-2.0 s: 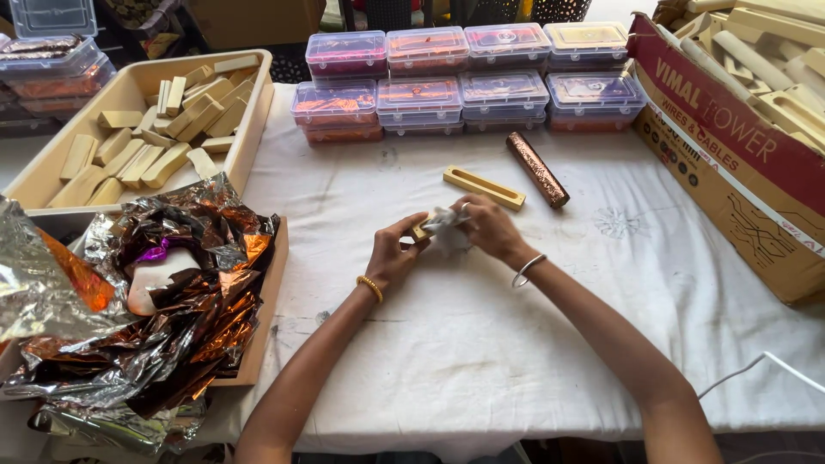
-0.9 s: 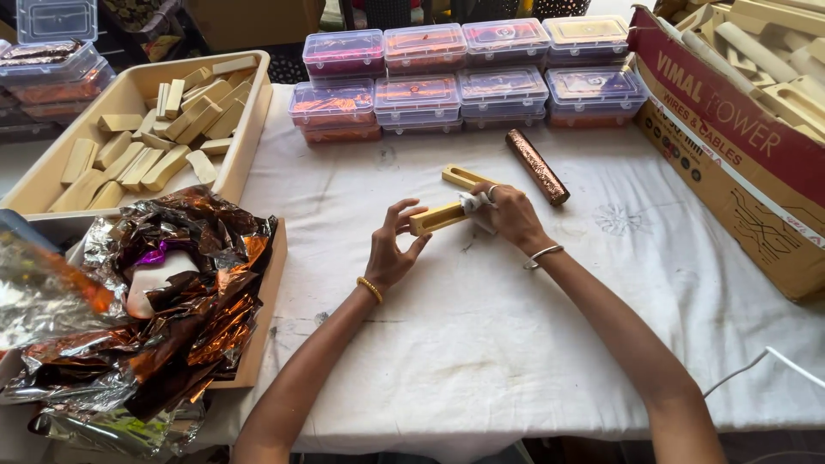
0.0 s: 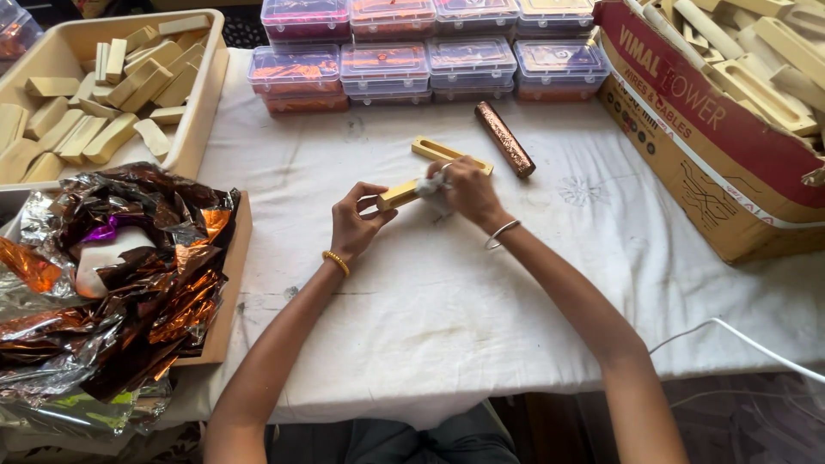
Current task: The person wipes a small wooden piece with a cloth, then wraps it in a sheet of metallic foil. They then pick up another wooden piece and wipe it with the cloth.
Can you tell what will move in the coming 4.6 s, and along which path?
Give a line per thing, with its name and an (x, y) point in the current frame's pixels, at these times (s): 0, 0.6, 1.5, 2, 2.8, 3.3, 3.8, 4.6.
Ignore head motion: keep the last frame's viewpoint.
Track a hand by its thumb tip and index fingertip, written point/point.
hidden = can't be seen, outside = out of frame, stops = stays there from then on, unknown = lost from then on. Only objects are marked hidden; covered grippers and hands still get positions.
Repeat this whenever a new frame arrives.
slotted pale wooden piece: (414, 189) (417, 188) (418, 189) (434, 187) (418, 188) (418, 184) (425, 189) (428, 183)
small grey-white cloth: (436, 193) (438, 184) (445, 181) (394, 200) (416, 202) (459, 184) (399, 213) (385, 198)
left hand: (396, 211)/(387, 190) (398, 212)/(383, 182) (398, 211)/(391, 191) (396, 213)/(391, 197) (395, 208)/(394, 185) (388, 201)/(388, 180) (391, 206)/(378, 180) (389, 191)/(383, 182)
right hand: (438, 180)/(430, 175) (436, 182)/(434, 170) (444, 184)/(442, 170) (402, 204)/(398, 190) (423, 197)/(414, 182) (465, 177)/(456, 165) (405, 209)/(393, 194) (391, 229)/(389, 194)

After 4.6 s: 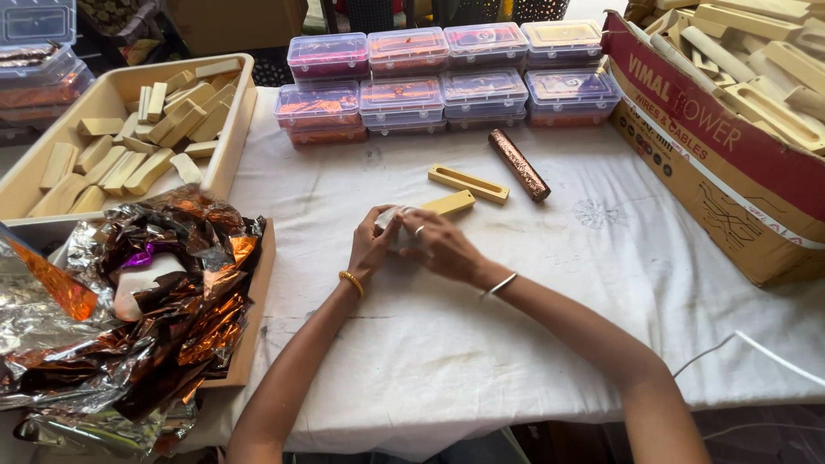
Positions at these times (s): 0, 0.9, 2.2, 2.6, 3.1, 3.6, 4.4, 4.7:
small grey-white cloth: (396, 223) (393, 227) (457, 207) (423, 227) (425, 227) (461, 184) (456, 205) (425, 219)
left hand: (400, 216)/(395, 208) (412, 234)/(393, 206) (417, 240)/(402, 207) (414, 234)/(405, 205) (414, 232)/(408, 215) (413, 238)/(401, 209) stops
right hand: (402, 252)/(400, 219) (408, 235)/(392, 214) (479, 196)/(461, 191) (435, 216)/(423, 217) (441, 213)/(431, 210) (471, 182)/(470, 172) (455, 205)/(449, 198) (428, 222)/(418, 216)

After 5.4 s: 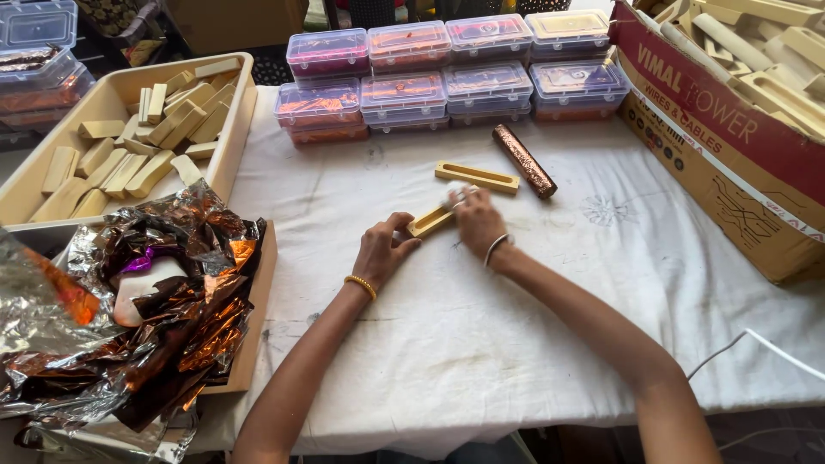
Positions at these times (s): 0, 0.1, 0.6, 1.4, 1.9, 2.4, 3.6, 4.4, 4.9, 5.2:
slotted pale wooden piece: (442, 215) (447, 210) (441, 214) (441, 215) (442, 204) (431, 210) (425, 213) (434, 206) (424, 213) (432, 211)
small grey-white cloth: (456, 198) (428, 219) (463, 188) (470, 189) (418, 206) (447, 187) (432, 206) (418, 211) (434, 203) (410, 218)
left hand: (418, 242)/(412, 220) (418, 242)/(411, 218) (416, 241)/(417, 217) (418, 242)/(418, 220) (409, 230)/(410, 219) (408, 225)/(408, 222) (391, 214)/(403, 222) (407, 226)/(410, 223) (403, 227)/(398, 196) (398, 224)/(393, 197)
right hand: (468, 212)/(455, 191) (448, 227)/(432, 204) (467, 197)/(460, 183) (436, 233)/(463, 179) (419, 238)/(420, 205) (454, 205)/(447, 192) (429, 218)/(422, 200) (426, 221)/(414, 202) (444, 207)/(432, 195) (423, 226)/(408, 211)

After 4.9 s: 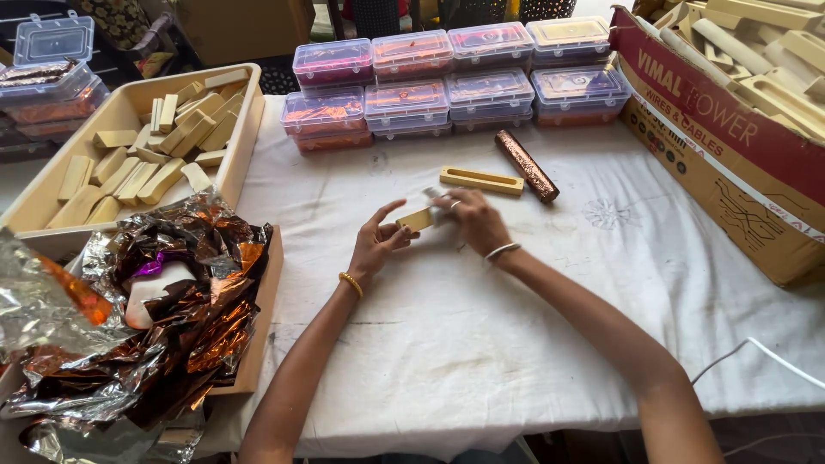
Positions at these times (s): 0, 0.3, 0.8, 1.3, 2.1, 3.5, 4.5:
slotted pale wooden piece: (429, 217) (437, 214) (436, 213) (428, 220) (455, 220) (440, 218) (439, 220)
small grey-white cloth: (440, 206) (415, 221) (440, 209) (440, 220) (414, 233) (446, 223) (454, 215)
left hand: (408, 230)/(403, 200) (404, 227)/(399, 201) (415, 236)/(409, 209) (409, 229)/(396, 202) (422, 244)/(409, 211) (421, 241)/(417, 217) (427, 240)/(410, 200)
right hand: (449, 210)/(437, 199) (429, 229)/(414, 214) (448, 210)/(435, 201) (443, 217)/(425, 206) (430, 237)/(412, 223) (450, 212)/(435, 205) (459, 208)/(447, 202)

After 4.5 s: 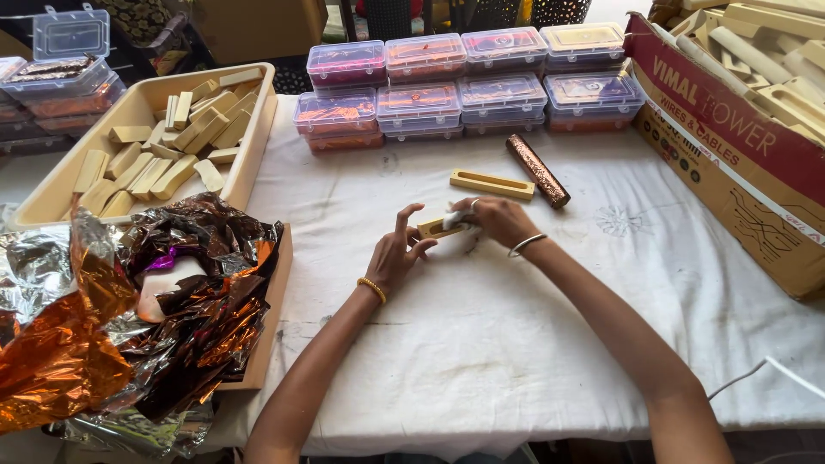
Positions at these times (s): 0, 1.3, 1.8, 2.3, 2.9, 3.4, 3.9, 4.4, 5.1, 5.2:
slotted pale wooden piece: (447, 224) (455, 220) (451, 223) (462, 216) (455, 219) (444, 221) (454, 227) stops
small grey-white cloth: (462, 219) (477, 206) (460, 215) (435, 225) (475, 198) (469, 200) (474, 203) stops
left hand: (435, 244)/(418, 204) (433, 240)/(416, 202) (437, 242)/(419, 202) (437, 243)/(421, 203) (433, 238)/(431, 213) (433, 233)/(427, 219) (442, 246)/(440, 224) stops
right hand: (467, 213)/(455, 206) (483, 211)/(472, 200) (460, 220)/(450, 208) (450, 219)/(438, 213) (488, 200)/(475, 191) (480, 197)/(477, 187) (489, 188)/(473, 207) (484, 193)/(473, 209) stops

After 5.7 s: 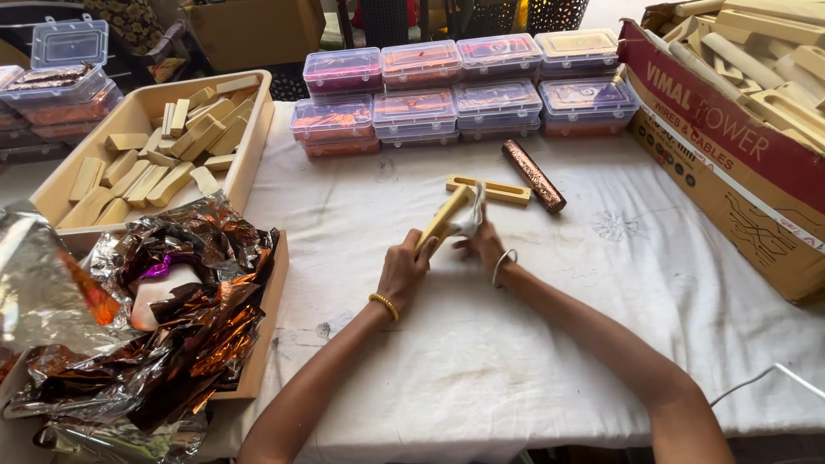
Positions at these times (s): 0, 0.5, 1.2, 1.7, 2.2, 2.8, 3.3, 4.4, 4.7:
slotted pale wooden piece: (443, 218) (452, 210) (452, 215) (448, 200) (461, 231) (458, 222) (450, 212) (461, 222) (453, 209)
small grey-white cloth: (472, 214) (448, 231) (455, 233) (441, 233) (489, 216) (477, 223) (446, 243) (490, 211) (449, 240)
left hand: (434, 239)/(427, 243) (439, 250)/(431, 243) (441, 248)/(428, 250) (440, 252)/(427, 245) (447, 268)/(434, 261) (442, 262)/(425, 255) (432, 260)/(422, 248) (441, 261)/(426, 258) (433, 256)/(422, 249)
right hand: (484, 205)/(460, 206) (456, 221)/(443, 226) (457, 224)/(448, 226) (446, 237)/(442, 231) (496, 208)/(487, 207) (471, 218)/(467, 216) (440, 253)/(443, 241) (492, 199)/(483, 209) (442, 251)/(442, 241)

